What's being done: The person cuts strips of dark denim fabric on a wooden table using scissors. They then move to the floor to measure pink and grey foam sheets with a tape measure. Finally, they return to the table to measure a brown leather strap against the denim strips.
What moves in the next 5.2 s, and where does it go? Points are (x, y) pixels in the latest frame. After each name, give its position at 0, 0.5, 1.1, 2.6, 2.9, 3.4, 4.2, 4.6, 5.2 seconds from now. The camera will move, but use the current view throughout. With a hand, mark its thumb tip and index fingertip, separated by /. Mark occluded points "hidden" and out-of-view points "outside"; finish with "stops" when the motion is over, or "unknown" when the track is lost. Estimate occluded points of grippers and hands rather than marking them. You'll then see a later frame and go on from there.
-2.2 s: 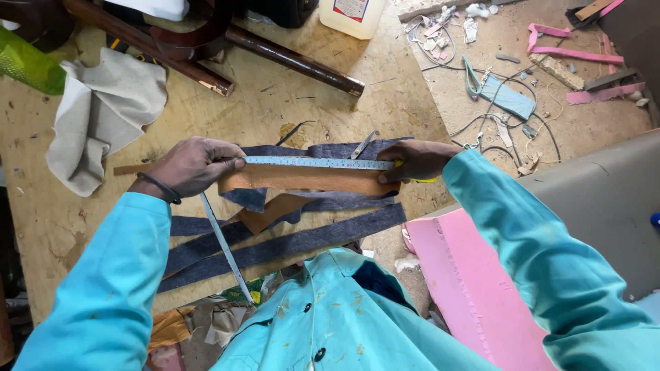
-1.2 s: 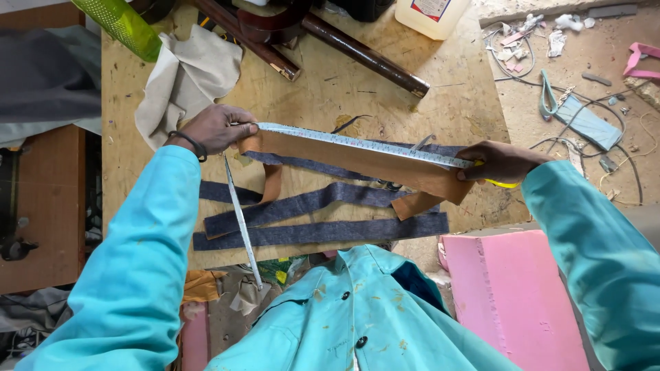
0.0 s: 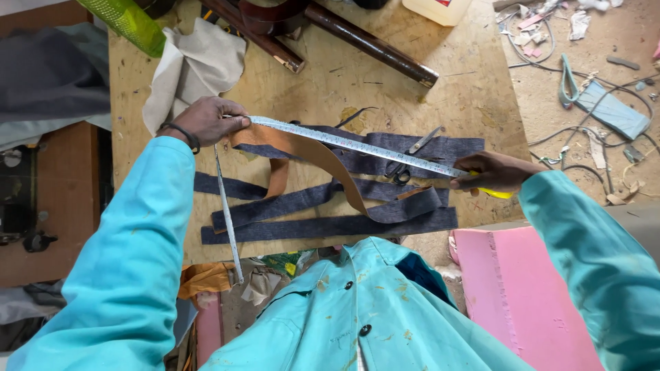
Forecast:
yellow tape measure: (489, 190) (476, 188) (393, 198) (341, 206) (337, 208) (338, 215) (397, 219) (425, 194) (434, 189)
denim strip with brown backing: (315, 155) (306, 155) (320, 176) (305, 172) (304, 170) (315, 168) (357, 155) (356, 165) (347, 160)
left hand: (245, 119)/(251, 123) (267, 132)/(268, 133) (330, 197)/(328, 196) (358, 196)/(357, 179) (352, 194)/(353, 189) (351, 193)/(352, 200) (407, 194)/(409, 207) (418, 179)/(421, 181) (348, 161)/(348, 165)
right hand: (452, 185)/(460, 189) (443, 172)/(457, 187) (405, 199)/(401, 198) (345, 179)/(338, 187) (338, 180)/(331, 191) (341, 181)/(333, 183) (426, 160)/(417, 165) (414, 158)/(406, 167) (431, 155)/(425, 159)

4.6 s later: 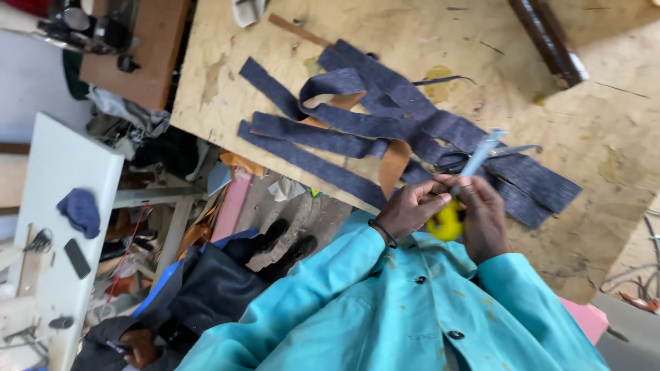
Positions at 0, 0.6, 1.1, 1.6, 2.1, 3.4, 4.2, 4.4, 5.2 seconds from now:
yellow tape measure: (445, 218) (462, 218) (394, 209) (380, 216) (374, 193) (365, 188) (368, 172) (370, 178) (359, 185)
denim strip with brown backing: (390, 149) (401, 137) (299, 63) stops
denim strip with brown backing: (335, 177) (335, 177) (335, 177) (369, 191) (379, 169) (376, 164) (388, 157) (398, 121) (392, 128)
left hand: (451, 198)/(456, 200) (399, 133)/(398, 136) (332, 96)/(327, 87) (326, 175)/(322, 168) (344, 176)/(339, 157) (354, 139)/(353, 150) (367, 115)/(384, 99) (361, 95)/(358, 102) (329, 91)/(344, 83)
right hand: (460, 175)/(446, 179) (483, 181)/(475, 182) (403, 175)/(395, 177) (372, 191)/(368, 199) (365, 157)/(362, 167) (353, 160)/(347, 172) (382, 128)/(374, 127) (379, 134)/(370, 137) (351, 146)/(347, 154)

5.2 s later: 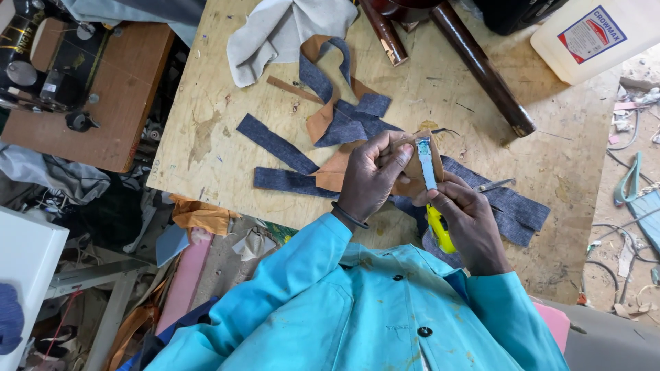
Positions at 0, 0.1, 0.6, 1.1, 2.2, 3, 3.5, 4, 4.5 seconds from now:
yellow tape measure: (439, 227) (440, 227) (435, 222) (432, 221) (465, 230) (478, 231) (437, 207) (245, 200) (261, 186)
denim strip with brown backing: (418, 175) (417, 175) (410, 177) (387, 160) (348, 171) (336, 159) (400, 210) (393, 215) (416, 208)
left hand: (410, 147)/(417, 140) (411, 149)/(420, 143) (414, 144)/(410, 140) (372, 100)/(366, 102) (214, 66)/(212, 70) (179, 63)/(180, 66) (371, 156)/(368, 138) (417, 217)/(420, 205) (410, 206)/(409, 209)
right hand: (427, 193)/(418, 201) (427, 192)/(417, 200) (422, 196)/(413, 191) (409, 187)/(398, 194) (433, 231)/(438, 207) (457, 212)/(466, 227) (453, 210)/(456, 214) (425, 214)/(416, 210) (425, 213)/(425, 216)

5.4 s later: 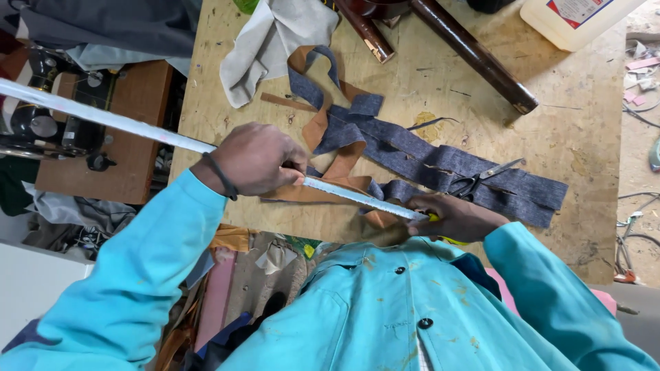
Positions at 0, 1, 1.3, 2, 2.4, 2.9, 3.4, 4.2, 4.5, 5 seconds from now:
yellow tape measure: (435, 220) (447, 203) (482, 171) (260, 192) (260, 176) (433, 230) (481, 213) (511, 209) (504, 210) (510, 203)
denim strip with brown backing: (335, 194) (330, 168) (389, 171) (441, 213) (428, 221) (371, 215) (378, 189) (386, 180) stops
left hand: (301, 175)/(297, 176) (270, 122)/(260, 120) (292, 131)/(293, 136) (450, 197)/(462, 191) (432, 196)/(434, 200) (358, 188)/(355, 188) (326, 152)/(327, 155) (308, 138)/(305, 144) (307, 142)/(305, 142) (306, 148)/(303, 148)
right hand: (411, 233)/(402, 218) (418, 184)/(406, 173) (493, 175)/(490, 180) (460, 196)/(455, 198) (441, 207)/(438, 204) (399, 216)/(403, 217) (443, 202)/(436, 199) (481, 201)/(474, 191) (470, 204)/(469, 196) (485, 201)/(488, 205)

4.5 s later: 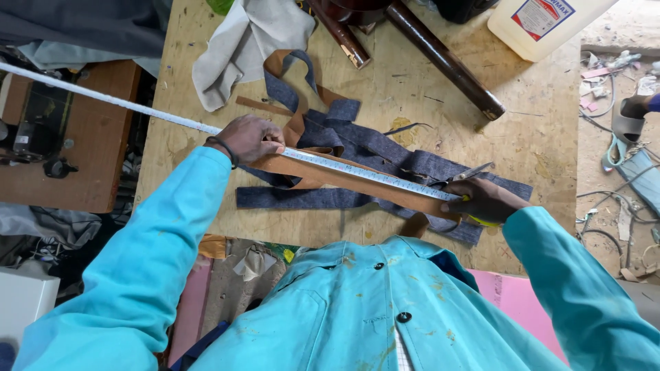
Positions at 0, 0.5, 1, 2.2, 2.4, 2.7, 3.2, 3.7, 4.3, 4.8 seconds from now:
yellow tape measure: (474, 211) (480, 205) (448, 202) (450, 244) (456, 238) (471, 234) (491, 240) (494, 228) (501, 224) (445, 238)
denim strip with brown backing: (366, 185) (360, 184) (367, 200) (383, 223) (379, 213) (384, 211) (392, 211) (404, 207) (403, 207) (387, 195)
left hand: (284, 146)/(281, 146) (282, 152)/(280, 152) (316, 179)/(315, 165) (383, 207)/(385, 204) (363, 189)/(367, 187) (339, 179)/(342, 179) (329, 172)/(333, 169) (326, 169)/(329, 165) (329, 172)/(333, 170) (371, 218)/(369, 215)
right hand: (443, 206)/(443, 198) (457, 203)/(460, 206) (451, 200)/(445, 202) (414, 230)/(415, 233) (423, 231)/(420, 224) (441, 222)/(440, 214) (464, 230)/(460, 227) (471, 233)/(470, 222) (478, 226)/(483, 223) (445, 240)/(445, 245)

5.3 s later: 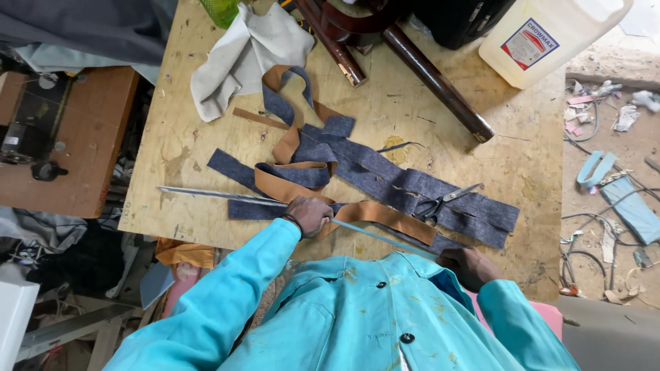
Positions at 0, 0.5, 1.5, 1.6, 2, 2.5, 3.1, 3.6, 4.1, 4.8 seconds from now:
yellow tape measure: (441, 259) (440, 255) (433, 261) (435, 262) (435, 176) (415, 249) (447, 147) (541, 130) (478, 163) (433, 187)
denim strip with brown backing: (371, 212) (371, 212) (334, 213) (336, 215) (404, 275) (312, 172) (399, 168) (440, 120) (372, 13) (355, 70)
left hand: (330, 219)/(329, 217) (314, 208)/(315, 207) (320, 215)/(313, 208) (328, 226)/(323, 218) (445, 266)/(454, 267) (257, 97)/(256, 103) (389, 191)/(415, 188) (375, 119)/(388, 125) outside (340, 138)/(320, 123)
right hand: (438, 259)/(439, 267) (439, 257)/(443, 266) (419, 241)/(418, 254) (421, 238)/(418, 252) (416, 219)/(400, 234) (408, 209)/(400, 228) (464, 98)/(458, 111) (581, 84)/(564, 94) (497, 125)/(484, 136) (432, 149)/(421, 164)

